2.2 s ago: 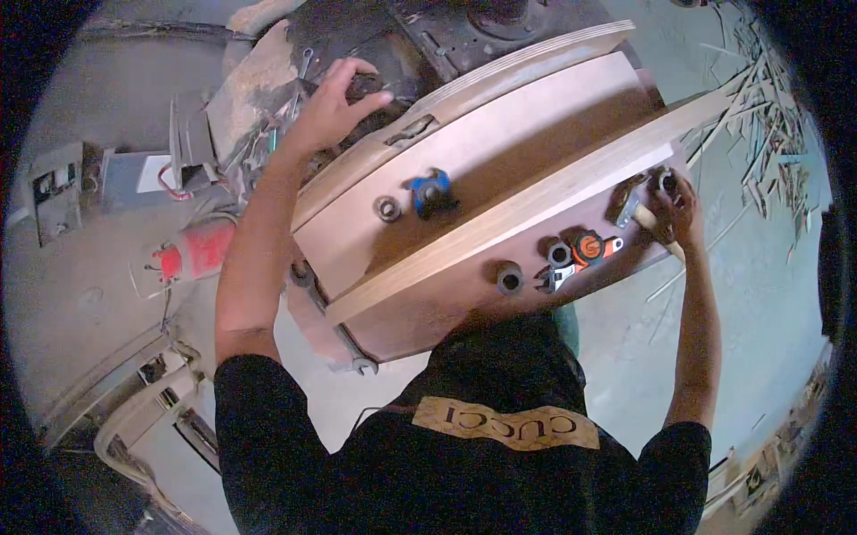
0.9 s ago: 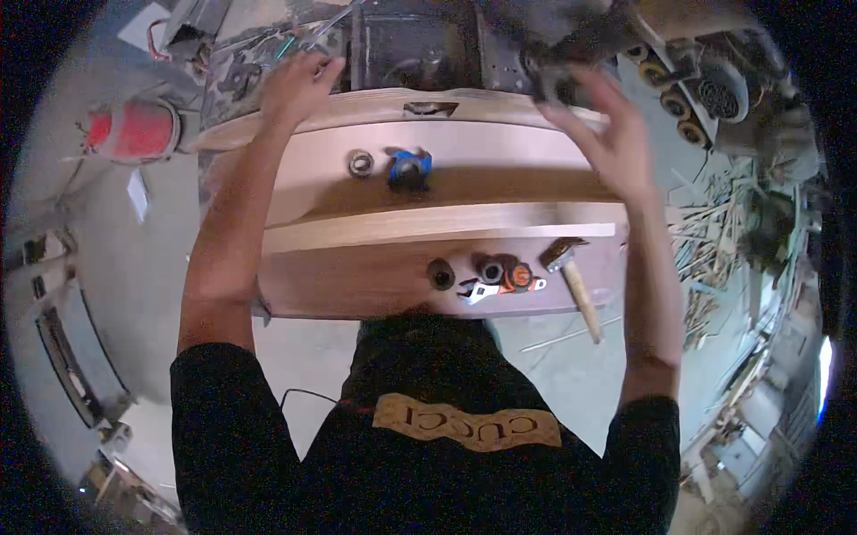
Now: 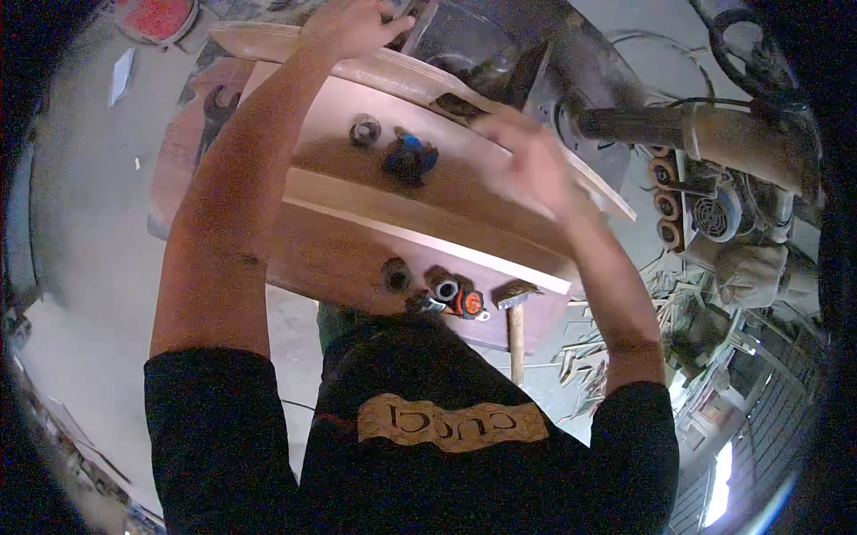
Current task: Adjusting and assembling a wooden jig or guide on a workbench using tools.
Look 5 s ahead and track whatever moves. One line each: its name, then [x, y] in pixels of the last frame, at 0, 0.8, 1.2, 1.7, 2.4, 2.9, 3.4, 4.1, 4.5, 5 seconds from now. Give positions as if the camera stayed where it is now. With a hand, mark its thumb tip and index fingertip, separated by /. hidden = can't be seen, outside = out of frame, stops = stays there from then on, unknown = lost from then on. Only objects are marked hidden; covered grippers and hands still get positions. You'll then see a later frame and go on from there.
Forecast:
blue cutter head: [412, 156] [410, 147] [487, 39] [464, 49] [434, 63] [434, 63] hidden hidden hidden hidden
long wooden plank: [422, 227] [422, 227] [422, 227] [422, 227] [422, 227] [424, 221] [529, 194] [541, 146] [474, 127] [416, 126]
left hand: [384, 10]/[369, 5] [374, 12]/[350, 5] [368, 16]/[347, 15] [364, 15]/[343, 13] [363, 17]/[342, 15] [406, 52]/[377, 23] [480, 174]/[423, 166] [552, 151]/[456, 144] [545, 142]/[452, 145] [561, 142]/[464, 144]
right hand: [456, 139]/[456, 112] [423, 178]/[427, 121] [484, 70]/[492, 11] [483, 74]/[454, 16] [514, 121]/[506, 58] [516, 258]/[527, 221] [598, 260]/[612, 238] [637, 249]/[647, 221] [544, 62]/[541, 36] [477, 90]/[494, 20]

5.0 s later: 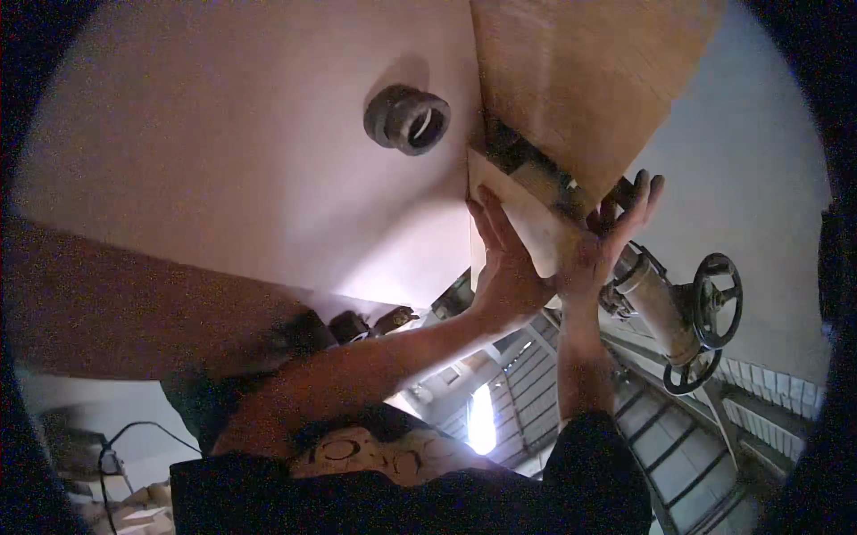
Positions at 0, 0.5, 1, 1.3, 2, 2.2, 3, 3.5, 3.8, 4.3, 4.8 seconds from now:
long wooden plank: [538, 230] [526, 218] [521, 221] [541, 237] [532, 225] [534, 228] [537, 228] [539, 230] [530, 226] [545, 238] [546, 231]
left hand: [564, 267]/[478, 197] [573, 267]/[484, 190] [557, 270]/[483, 193] [560, 268]/[474, 192] [565, 268]/[480, 181] [573, 272]/[480, 185] [570, 265]/[485, 182] [558, 267]/[472, 185] [553, 269]/[468, 195] [560, 262]/[472, 185] [563, 262]/[469, 181]

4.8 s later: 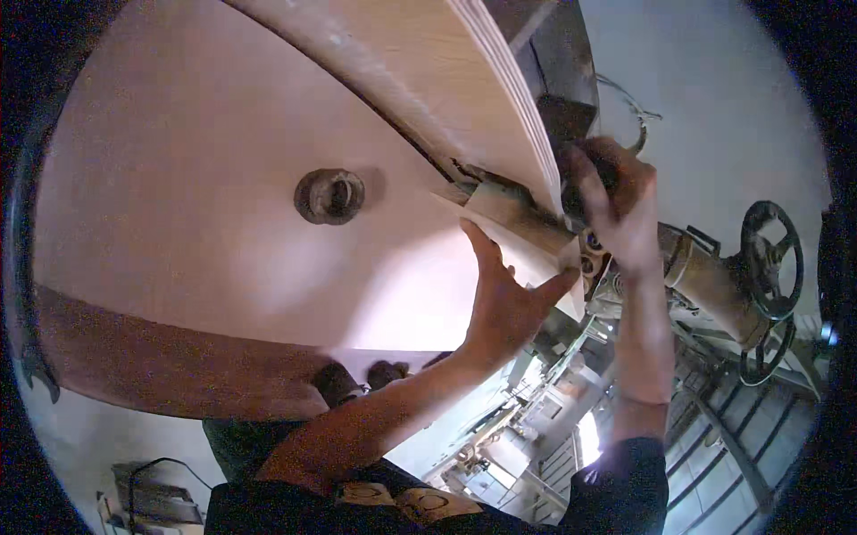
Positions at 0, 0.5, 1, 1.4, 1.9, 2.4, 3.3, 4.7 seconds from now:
long wooden plank: [529, 246] [534, 244] [540, 250] [530, 251] [531, 248] [525, 235] [506, 230] [537, 242]
left hand: [572, 273]/[459, 218] [578, 281]/[465, 226] [567, 274]/[465, 209] [567, 272]/[465, 212] [571, 273]/[476, 211] [577, 276]/[471, 213] [557, 258]/[454, 213] [584, 271]/[477, 222]
right hand: [577, 151]/[579, 141] [592, 154]/[586, 165] [610, 154]/[584, 138] [555, 181]/[548, 118] [549, 188]/[541, 134] [538, 194]/[539, 138] [563, 179]/[556, 165] [602, 190]/[574, 189]

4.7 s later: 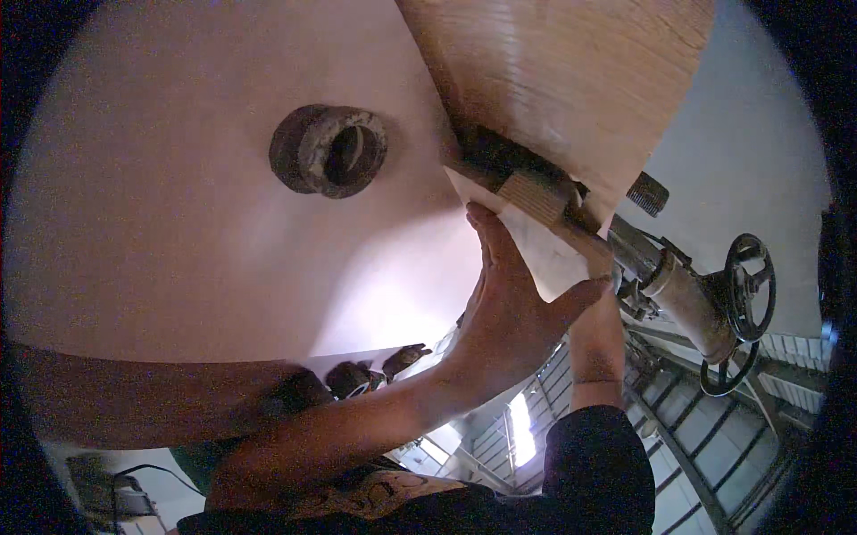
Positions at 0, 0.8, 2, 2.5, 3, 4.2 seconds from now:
long wooden plank: [549, 243] [547, 251] [528, 252] [536, 249] [543, 260] [543, 244]
plywood guide fence: [569, 87] [569, 87] [522, 87] [563, 85] stops
left hand: [599, 285]/[474, 209] [597, 258]/[510, 198] unknown
right hand: [588, 188]/[559, 182] [523, 261]/[591, 219] [505, 245]/[562, 211] [511, 248]/[571, 218] [509, 322]/[487, 302] [521, 261]/[581, 226]

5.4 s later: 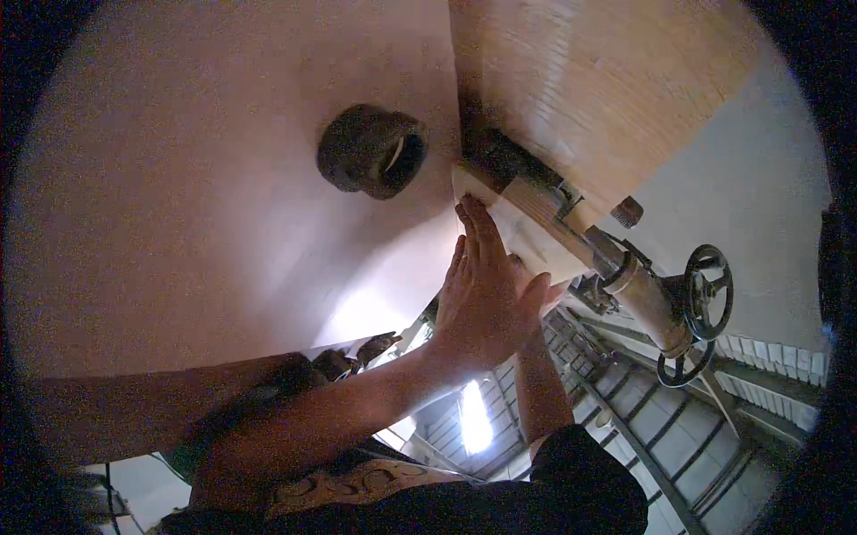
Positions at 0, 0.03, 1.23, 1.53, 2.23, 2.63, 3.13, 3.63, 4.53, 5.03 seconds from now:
blue cutter head: [544, 118] [544, 118] [544, 118] [544, 118] [544, 118] [562, 136] [586, 163] [586, 163] [586, 163] [550, 151]
long wooden plank: [536, 238] [535, 238] [480, 217] [450, 250] [412, 328] stops
plywood guide fence: [583, 94] [583, 94] [583, 94] [583, 94] [583, 94] [583, 94] [500, 153] [472, 139] [407, 136] [363, 146]
left hand: [543, 277]/[471, 204] [542, 277]/[471, 203] [155, 528]/[133, 496] [210, 533]/[172, 487] [572, 93]/[591, 116] [529, 69]/[544, 115] [510, 48]/outside [496, 28]/outside [570, 98]/[583, 133] [520, 118]/[531, 135]
right hand: [516, 258]/[563, 249] [518, 258]/[560, 246] [492, 247]/[519, 228] [461, 285]/[484, 256] [414, 395]/[456, 344] [459, 412]/[490, 376] [479, 217]/[489, 205] [468, 215]/[476, 199] [459, 240]/[466, 222] [449, 243]/[457, 226]

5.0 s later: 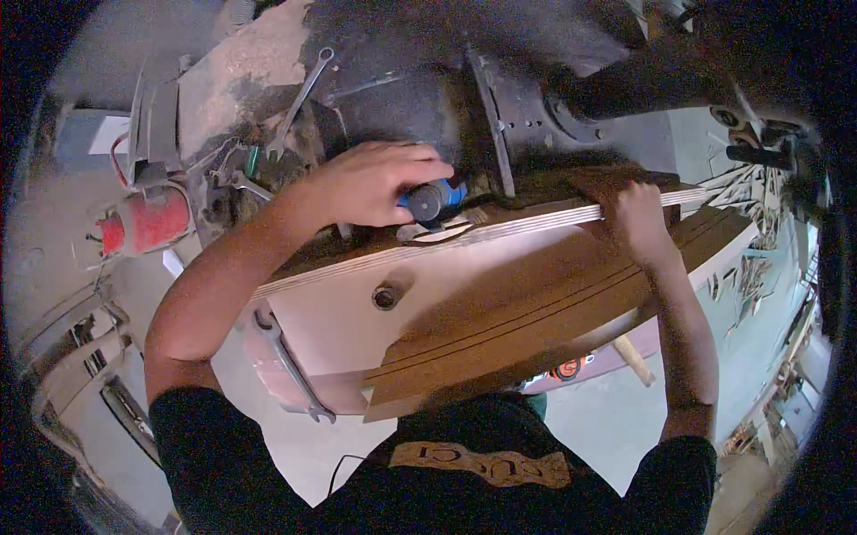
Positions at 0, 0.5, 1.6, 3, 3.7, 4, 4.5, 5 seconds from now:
blue cutter head: [433, 199] [433, 203] [333, 328] [340, 335] stops
plywood guide fence: [469, 230] [473, 232] [461, 215] stops
stacked metal spacer rings: [386, 296] [386, 296] [386, 296] [561, 376] [581, 372] [583, 363] [597, 351] [601, 360]
dark metal spacer sleeve: hidden hidden hidden [423, 187] [397, 308] [420, 293] stops
dark metal spacer sleeve: hidden hidden hidden hidden hidden hidden [409, 193] [391, 204]
left hand: [413, 211]/[447, 176] [418, 227]/[442, 183] [340, 342]/[330, 306] [413, 205]/[443, 177] [390, 324]/[407, 278] [408, 307]/[422, 279] [409, 204]/[438, 178] [385, 245]/[404, 179]
right hand: [601, 214]/[598, 192] [602, 226]/[592, 185] [420, 330]/[402, 299] [540, 395]/[572, 347] [559, 390]/[589, 346] [559, 385]/[589, 340] [571, 372]/[605, 328] [577, 378]/[609, 338]

